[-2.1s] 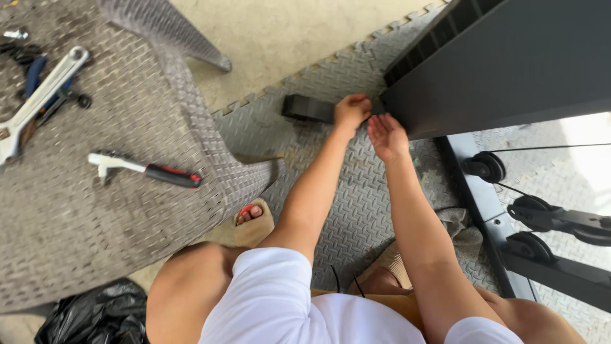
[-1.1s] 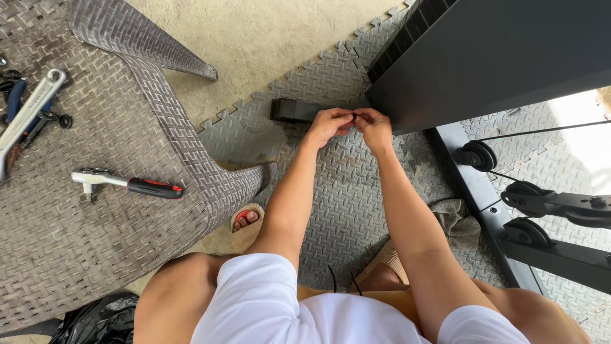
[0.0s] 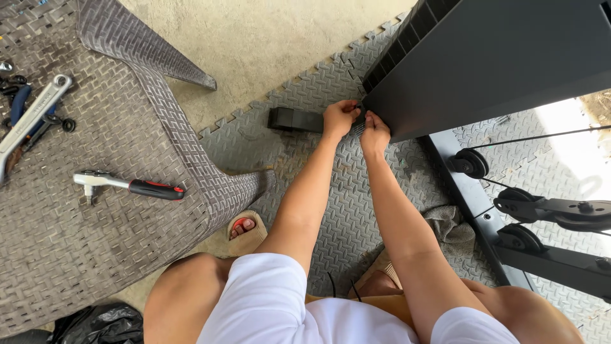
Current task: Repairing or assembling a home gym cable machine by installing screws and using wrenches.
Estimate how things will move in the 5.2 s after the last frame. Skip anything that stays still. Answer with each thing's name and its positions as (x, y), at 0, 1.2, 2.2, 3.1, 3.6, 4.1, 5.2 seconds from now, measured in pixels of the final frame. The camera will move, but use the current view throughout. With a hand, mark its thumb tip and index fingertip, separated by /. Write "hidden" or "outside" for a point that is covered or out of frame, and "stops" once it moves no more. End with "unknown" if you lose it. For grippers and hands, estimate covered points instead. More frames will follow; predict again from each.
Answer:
right hand: (370, 115)/(369, 111) (363, 132)/(361, 131) (365, 125)/(364, 121) stops

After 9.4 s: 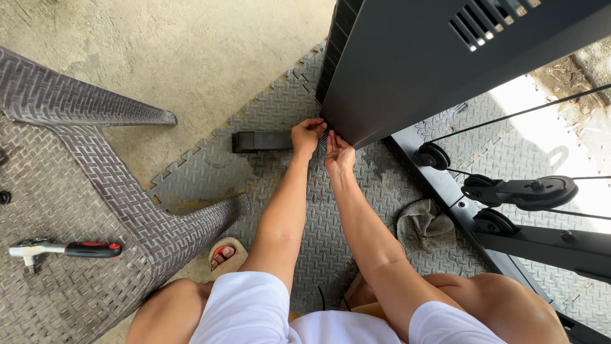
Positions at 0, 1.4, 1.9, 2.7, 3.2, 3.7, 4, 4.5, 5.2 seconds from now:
left hand: (325, 123)/(323, 119) (322, 120)/(319, 116) (324, 120)/(322, 117) (317, 102)/(310, 93) (360, 146)/(317, 96) (361, 147)/(319, 94) (359, 143)/(325, 93) (345, 125)/(329, 94) (359, 142)/(329, 95)
right hand: (339, 136)/(339, 131) (338, 138)/(337, 133) (339, 137)/(339, 132) (341, 154)/(344, 147) (389, 138)/(377, 140) (374, 138)/(369, 142) (380, 137)/(371, 146) stops

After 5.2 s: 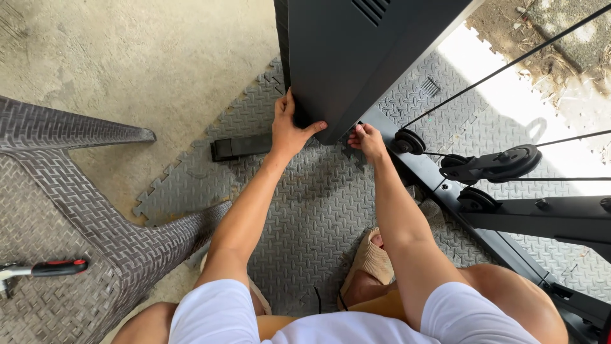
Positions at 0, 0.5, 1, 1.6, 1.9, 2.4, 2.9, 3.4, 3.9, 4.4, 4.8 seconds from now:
ratchet wrench with black and red handle: (32, 269) (32, 269) (32, 269) (32, 269) (32, 269) (32, 269) (32, 269) (51, 276) (249, 132) (308, 137) (316, 140)
left hand: (327, 126)/(292, 86) (326, 126)/(290, 86) (287, 112)/(287, 110) (303, 122)/(300, 119) (298, 118)/(300, 119) (292, 116)/(296, 116) (221, 119)/(226, 113) (175, 146)/(177, 142) (239, 125)/(248, 121) (294, 121)/(297, 122) (301, 123)/(304, 125)
right hand: (355, 124)/(351, 130) (354, 125)/(352, 131) (326, 148)/(323, 159) (316, 130)/(309, 128) (317, 131)/(310, 132) (338, 141)/(335, 148) (181, 142)/(185, 136) (92, 252)/(96, 240) (246, 137)/(245, 129) (307, 138)/(307, 132) (317, 142)/(316, 136)

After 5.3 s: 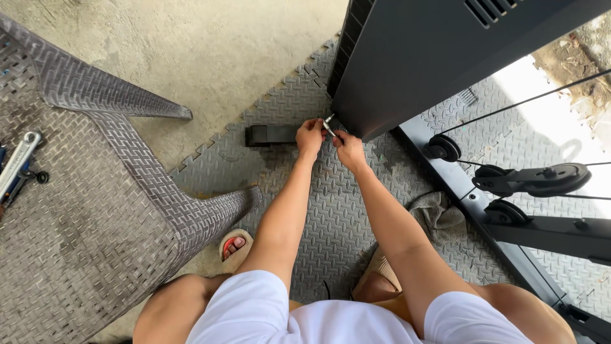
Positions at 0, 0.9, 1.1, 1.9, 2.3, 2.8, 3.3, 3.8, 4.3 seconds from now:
ratchet wrench with black and red handle: (335, 136) (338, 139) (338, 139) (339, 121) (339, 141) (339, 123) (336, 143) (337, 128) (336, 148)
right hand: (334, 138)/(333, 133) (335, 143)/(339, 139) (334, 141)/(339, 141) (337, 125)/(344, 119) (346, 154)/(352, 145) (337, 126)/(344, 122) (341, 153)/(345, 148) (339, 129)/(343, 126) (344, 154)/(346, 154)

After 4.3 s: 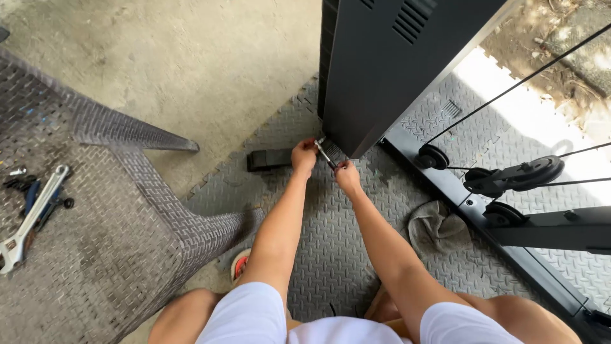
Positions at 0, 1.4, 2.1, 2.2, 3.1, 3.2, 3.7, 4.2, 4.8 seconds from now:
ratchet wrench with black and red handle: (328, 160) (326, 161) (324, 160) (328, 159) (327, 162) (329, 161) (328, 146) (333, 159) (330, 162)
right hand: (338, 167)/(341, 167) (334, 170)/(337, 166) (334, 167)/(334, 166) (337, 167)/(336, 165) (335, 161)/(336, 164) (332, 165)/(339, 164) (324, 145)/(326, 140) (343, 164)/(343, 161) (338, 173)/(340, 169)

